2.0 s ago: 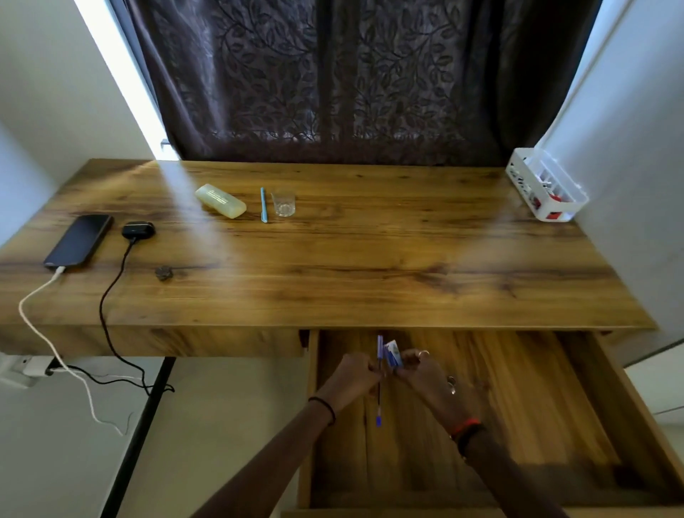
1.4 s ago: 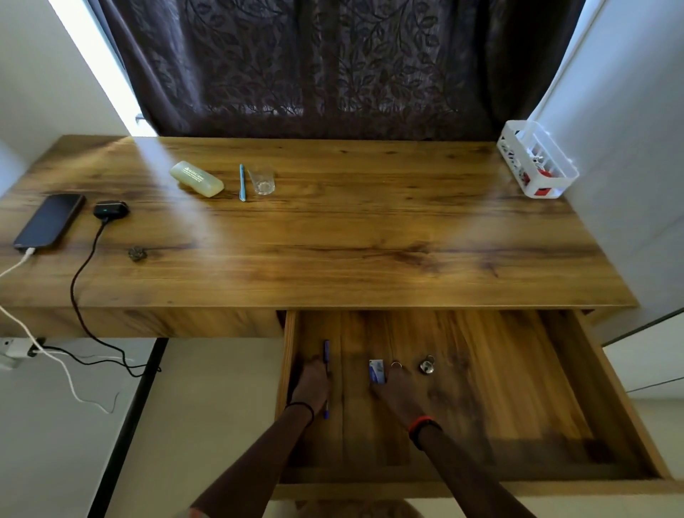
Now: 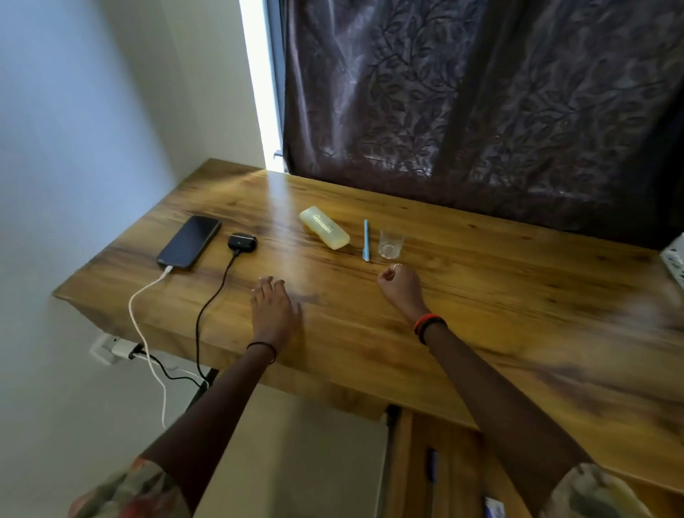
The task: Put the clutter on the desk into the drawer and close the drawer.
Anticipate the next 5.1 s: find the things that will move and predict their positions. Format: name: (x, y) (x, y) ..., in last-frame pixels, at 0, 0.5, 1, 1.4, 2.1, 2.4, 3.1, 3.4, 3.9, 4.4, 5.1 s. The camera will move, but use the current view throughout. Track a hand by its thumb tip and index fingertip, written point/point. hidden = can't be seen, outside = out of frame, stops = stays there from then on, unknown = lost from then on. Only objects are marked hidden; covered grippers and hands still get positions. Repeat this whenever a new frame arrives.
small dark trinket: (268, 295) (270, 288) (272, 281) (311, 294) (495, 470) (461, 510) (461, 515) stops
pale yellow glasses case: (324, 228) (319, 225) (319, 231) (350, 249) (539, 425) (562, 505) outside stops
left hand: (294, 302)/(283, 284) (272, 296)/(275, 278) (278, 283)/(273, 275) (319, 299)/(314, 285) (511, 490)/(509, 456) outside/(480, 495) outside/(473, 482) (503, 505)/(493, 473) (414, 304)/(414, 306) (359, 252)/(349, 250) (369, 251)/(362, 255)
right hand: (383, 278)/(382, 281) (330, 239)/(340, 221) (329, 247)/(339, 224) (342, 276)/(364, 262) (530, 463)/(556, 443) outside/(575, 516) outside outside (486, 330)/(495, 330) (395, 254)/(417, 242) (387, 254)/(405, 240)

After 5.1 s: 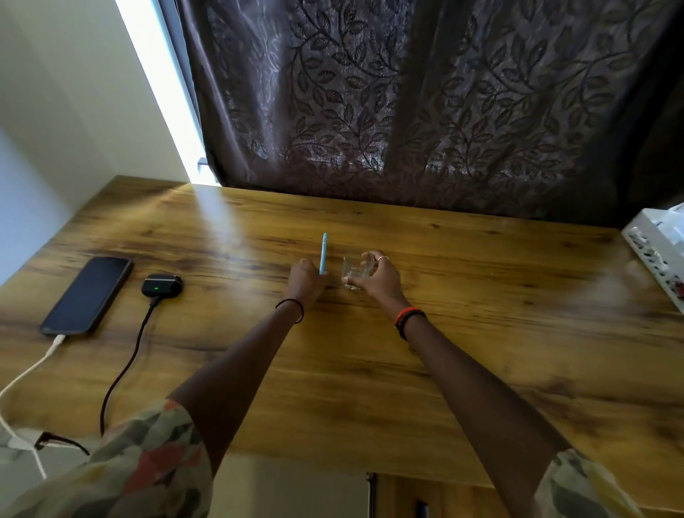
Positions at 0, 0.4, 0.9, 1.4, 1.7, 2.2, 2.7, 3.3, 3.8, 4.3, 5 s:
light blue pen: (323, 257) (369, 302) (517, 455) outside outside outside outside stops
small clear glass cup: (356, 271) (411, 321) (567, 458) outside outside outside outside outside stops
wooden desk drawer: (465, 500) (465, 500) (465, 500) (465, 500) (465, 500) (465, 500) (465, 500) (465, 500) (465, 500) (465, 500) outside
left hand: (327, 276)/(319, 281) (376, 329)/(370, 338) (513, 479)/(509, 480) outside outside outside outside outside outside outside outside
right hand: (348, 280)/(367, 258) (402, 333)/(423, 306) (555, 472)/(573, 440) outside outside outside outside outside outside outside outside

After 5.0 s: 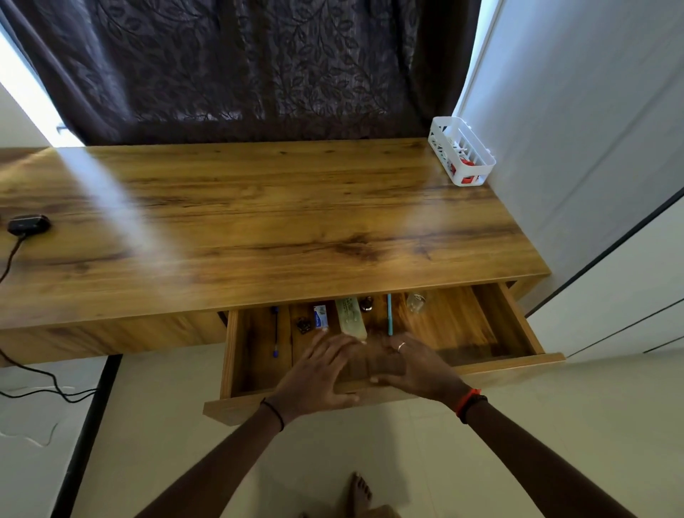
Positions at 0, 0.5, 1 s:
wooden desk drawer: (379, 336) (378, 326) (374, 312)
left hand: (366, 397)/(360, 340) (355, 376)/(337, 311) (348, 337)/(322, 275)
right hand: (374, 379)/(380, 343) (385, 373)/(390, 350) (372, 321)/(396, 329)

